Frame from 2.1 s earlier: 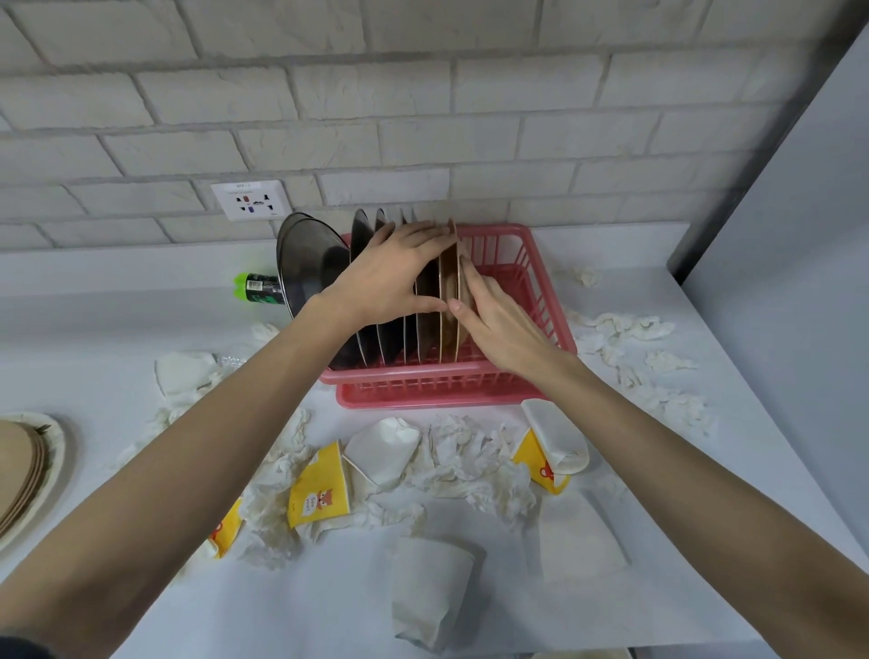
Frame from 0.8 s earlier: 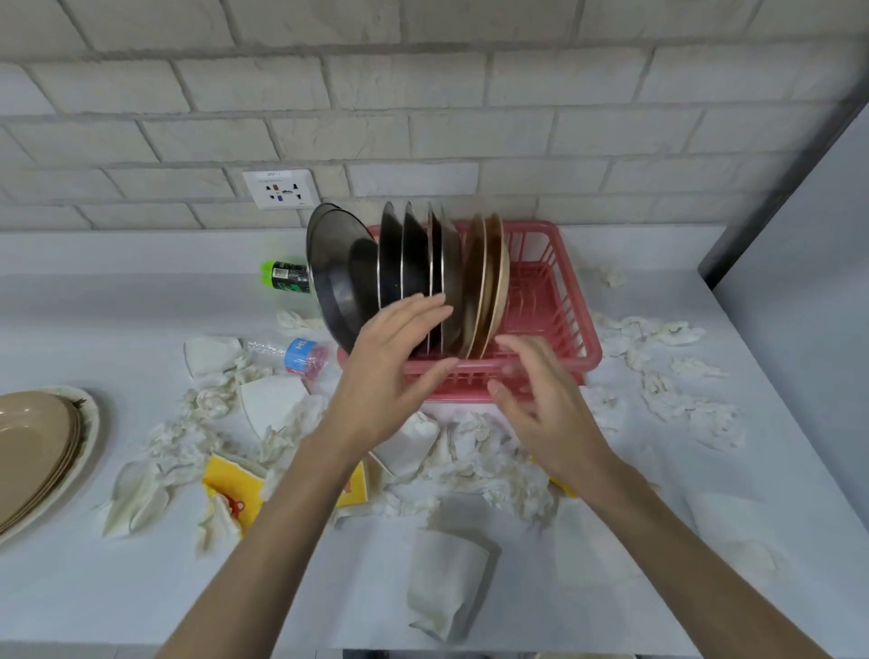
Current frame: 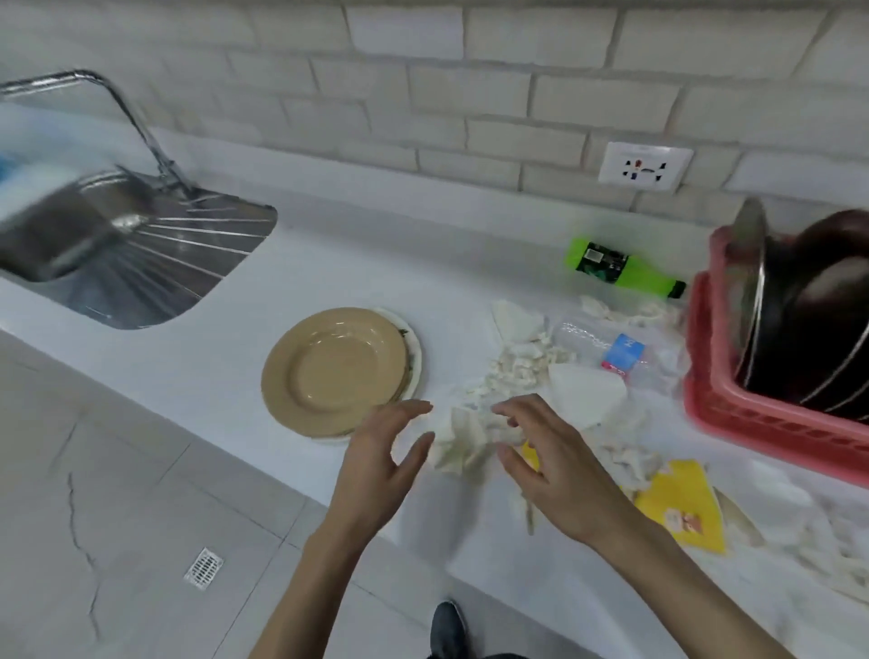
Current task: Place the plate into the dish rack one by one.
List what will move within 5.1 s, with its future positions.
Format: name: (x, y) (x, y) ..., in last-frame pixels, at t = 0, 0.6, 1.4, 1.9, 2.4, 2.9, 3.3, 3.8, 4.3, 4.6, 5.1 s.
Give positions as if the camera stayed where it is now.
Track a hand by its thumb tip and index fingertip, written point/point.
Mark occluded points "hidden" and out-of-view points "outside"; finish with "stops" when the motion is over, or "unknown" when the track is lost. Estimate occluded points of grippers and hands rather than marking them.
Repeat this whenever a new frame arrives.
tan plate: (334, 371) (348, 376) (374, 379) (528, 401) (767, 498) outside outside outside outside outside outside
left hand: (430, 435)/(431, 409) (289, 375)/(262, 355) (303, 359)/(290, 324) (457, 372)/(456, 324) (684, 466)/(686, 397) outside outside outside outside outside outside
right hand: (498, 442)/(489, 412) (407, 400)/(402, 385) (420, 359)/(437, 334) (600, 385)/(591, 358) outside outside outside outside outside outside outside

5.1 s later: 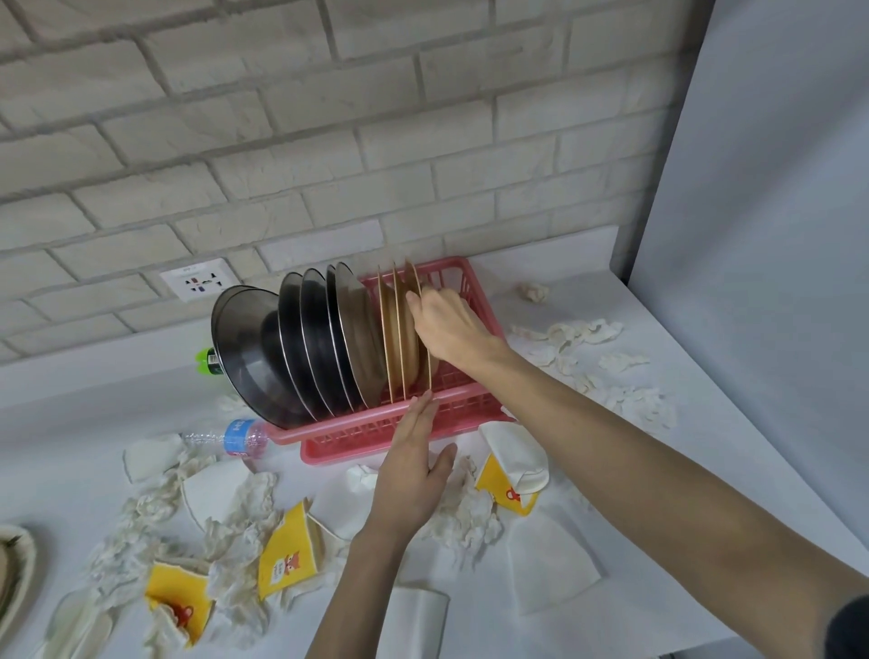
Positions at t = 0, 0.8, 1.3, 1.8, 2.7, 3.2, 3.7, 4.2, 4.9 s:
tan plate: outside outside outside outside outside outside (126, 532) (398, 504) (543, 346)
left hand: (452, 440)/(437, 391) (412, 450)/(429, 436) (236, 575)/(261, 555) outside outside outside (28, 494)/(27, 461) (314, 470)/(316, 427) (437, 458)/(438, 407)
right hand: (416, 291)/(424, 313) (444, 326)/(460, 294) (278, 546)/(286, 565) outside outside outside (176, 519)/(159, 514) (466, 471)/(446, 479) (591, 277)/(608, 291)

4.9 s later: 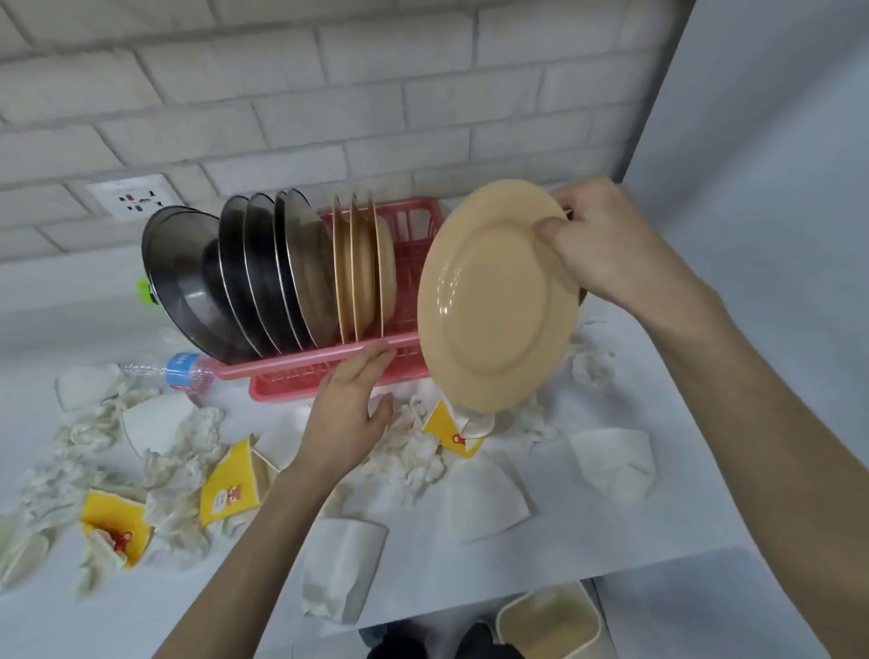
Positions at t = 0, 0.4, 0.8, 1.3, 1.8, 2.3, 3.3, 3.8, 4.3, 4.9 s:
tan plate: (498, 295) (444, 227) (413, 239) (406, 265) (404, 271) (404, 268) (399, 268) (394, 254) stops
left hand: (385, 400)/(390, 351) (388, 396)/(387, 342) (384, 395)/(385, 340) (384, 400)/(389, 355) (387, 400)/(396, 378) (389, 397)/(397, 374) (389, 396)/(396, 364) (257, 426)/(235, 377) outside outside
right hand: (551, 224)/(567, 240) (482, 155)/(474, 160) (423, 171)/(419, 165) (407, 203)/(396, 208) (396, 203)/(397, 223) (407, 207)/(414, 231) (412, 237)/(415, 256) (288, 389)/(322, 417) outside outside

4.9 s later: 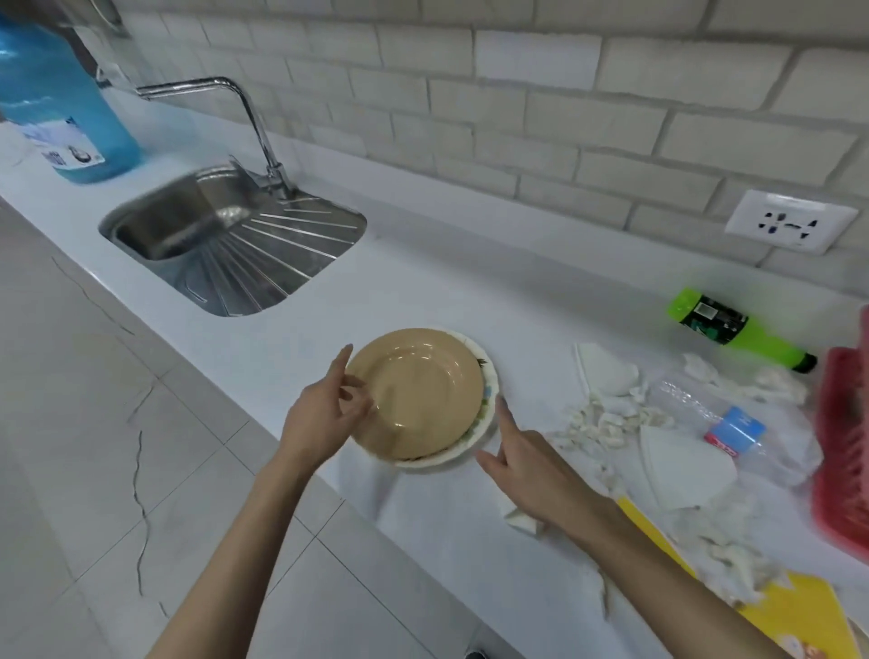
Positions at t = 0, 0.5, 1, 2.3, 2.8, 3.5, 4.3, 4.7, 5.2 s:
tan plate: (414, 393) (408, 393) (408, 373) outside outside outside outside outside outside
left hand: (371, 398)/(354, 347) (373, 369)/(358, 354) (375, 334)/(372, 311) outside outside outside outside outside outside
right hand: (477, 448)/(496, 386) (468, 444)/(482, 385) (500, 438)/(519, 384) unknown

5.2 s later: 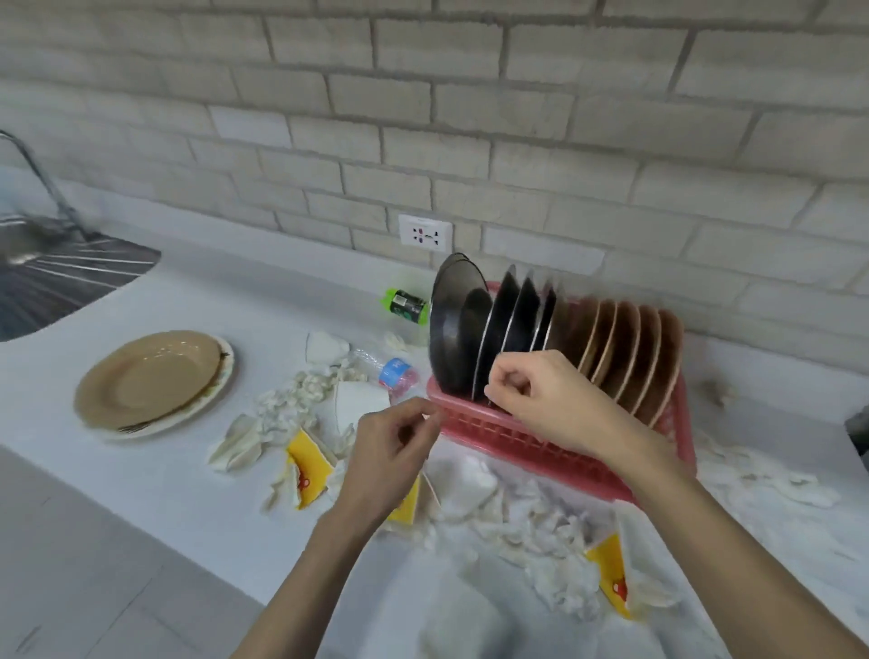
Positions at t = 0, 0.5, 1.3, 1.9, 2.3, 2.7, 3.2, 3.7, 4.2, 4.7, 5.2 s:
tan plate: (148, 378) (148, 378) (165, 387) (158, 344) (243, 367) (357, 436) (624, 548) (817, 463) (715, 381) (670, 391) (670, 392)
left hand: (440, 415)/(446, 429) (201, 415)/(210, 427) (96, 391)/(84, 369) (82, 340)/(88, 325) (168, 348)/(176, 343) (290, 413)/(298, 405) (510, 523)/(521, 506) (619, 503)/(635, 455) (609, 514)/(622, 461) (611, 526)/(618, 483) (608, 523)/(621, 491)
right hand: (488, 385)/(507, 406) (258, 406)/(267, 418) (192, 393)/(189, 405) (230, 380)/(227, 385) (301, 344)/(303, 345) (424, 438)/(428, 407) (745, 526)/(725, 485) outside (777, 340)/(793, 352) (694, 343)/(698, 354) (704, 336)/(693, 360)

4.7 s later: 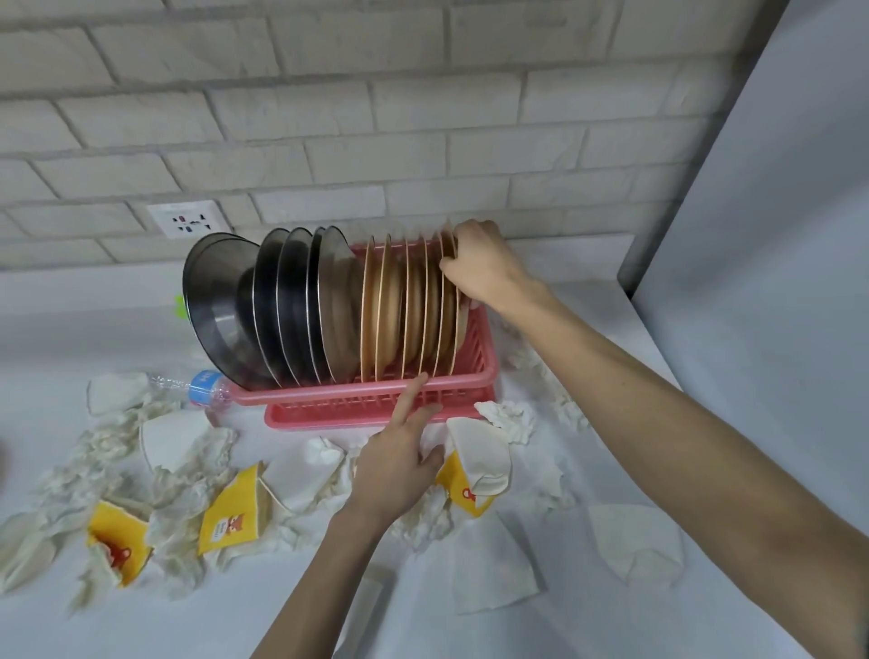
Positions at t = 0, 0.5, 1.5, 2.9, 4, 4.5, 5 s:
white plate with leaf pattern: outside outside outside outside (191, 553) (467, 567) (581, 386)
left hand: (441, 448)/(440, 406) (438, 446)/(443, 412) (296, 500)/(316, 502) outside (70, 597)/(67, 525) (345, 596)/(341, 530) (450, 441)/(455, 389)
right hand: (456, 256)/(459, 265) (461, 246)/(465, 271) (364, 464)/(360, 489) outside (293, 521)/(298, 498) (576, 537)/(586, 501) (674, 339)/(684, 309)

